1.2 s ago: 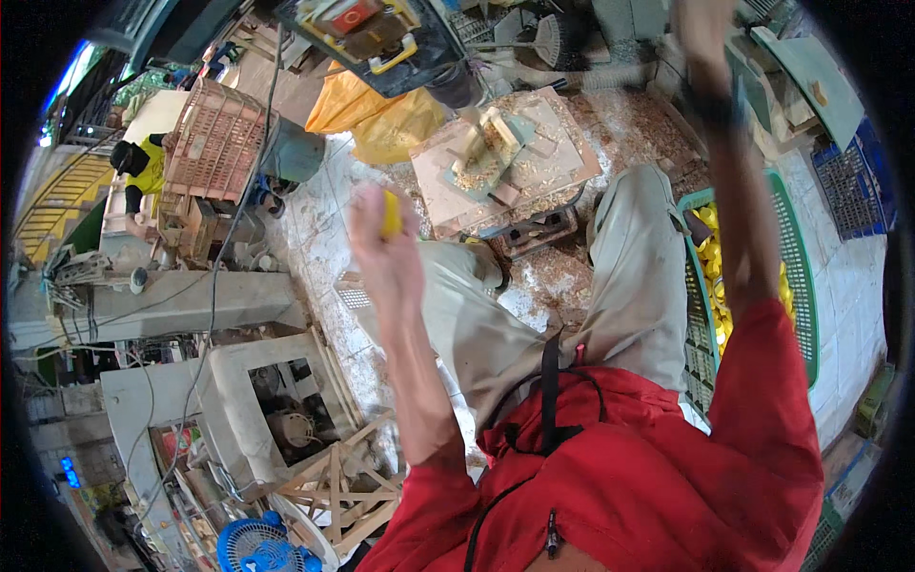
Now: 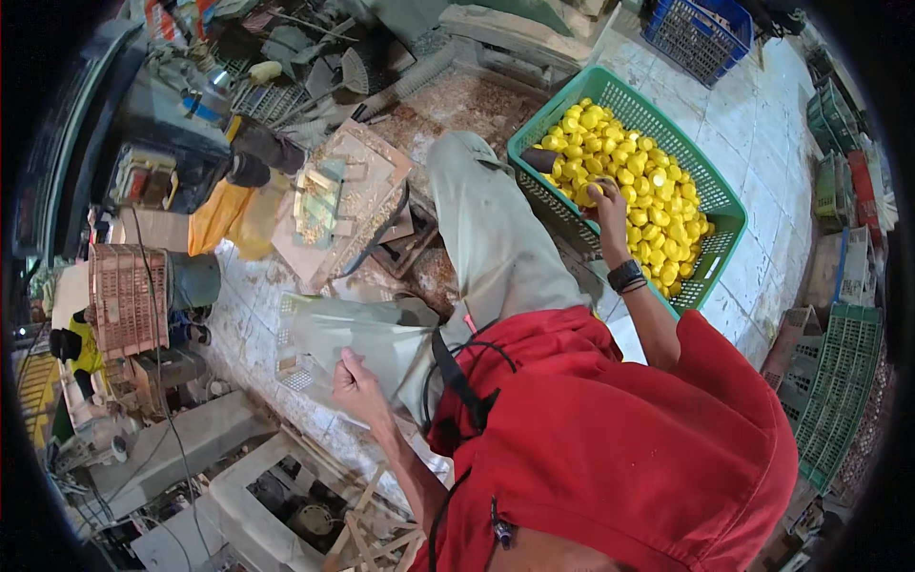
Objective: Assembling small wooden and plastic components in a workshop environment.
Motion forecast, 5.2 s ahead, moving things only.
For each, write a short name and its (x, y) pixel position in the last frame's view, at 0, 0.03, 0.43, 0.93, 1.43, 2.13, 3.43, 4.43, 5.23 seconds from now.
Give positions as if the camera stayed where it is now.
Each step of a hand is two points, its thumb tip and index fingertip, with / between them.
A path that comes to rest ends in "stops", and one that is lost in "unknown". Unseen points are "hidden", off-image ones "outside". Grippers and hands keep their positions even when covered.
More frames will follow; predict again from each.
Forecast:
small yellow rounded piece: hidden hidden hidden (386, 347) (373, 375) (352, 370) stops
brown strip of tape: hidden hidden hidden hidden (308, 167) (308, 167) (308, 167) (306, 223) (307, 216)
left hand: (351, 349)/(364, 357) (354, 350)/(364, 356) (375, 335)/(375, 340) (372, 361)/(366, 343) (360, 378)/(362, 373) (406, 315)/(367, 320) (289, 194)/(257, 193) (283, 197)/(271, 195) (279, 192)/(274, 193)
right hand: (591, 187)/(587, 186) (592, 191)/(589, 190) (595, 174)/(596, 163) (392, 347)/(367, 331) (470, 243)/(446, 219) (498, 241)/(489, 197) (347, 172)/(331, 148) (288, 189)/(283, 178) (303, 197)/(284, 191)

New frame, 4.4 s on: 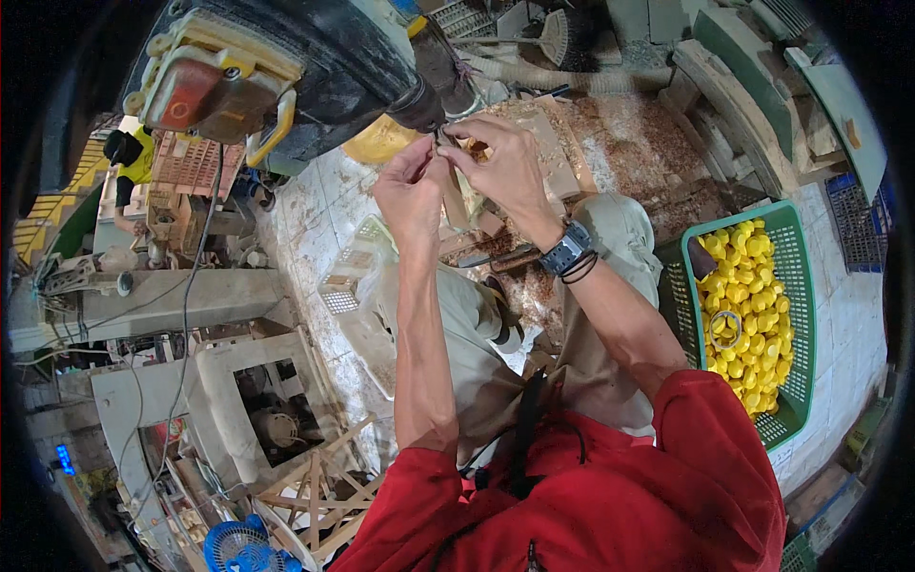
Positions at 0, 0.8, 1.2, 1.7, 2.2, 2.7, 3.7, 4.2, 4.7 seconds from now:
roll of tape: (725, 329) (725, 329) (725, 329) (725, 329) (725, 329) (725, 329) (725, 326) (740, 291) (519, 323)
brown strip of tape: (453, 197) (458, 189) (445, 195) (449, 199) (451, 199) (434, 190) hidden hidden hidden
left hand: (441, 151)/(425, 137) (439, 144)/(429, 137) (441, 134)/(419, 138) (430, 143)/(425, 142) (435, 141)/(430, 139) (419, 137)/(406, 133) (449, 138)/(400, 128) (451, 135)/(390, 119) (513, 290)/(524, 262)
right hand: (452, 146)/(453, 129) (466, 166)/(446, 146) (459, 153)/(452, 140) (458, 150)/(450, 148) (456, 147)/(453, 150) (442, 148)/(446, 149) (729, 328)/(743, 307) (755, 287)/(761, 278) (562, 267)/(556, 237)

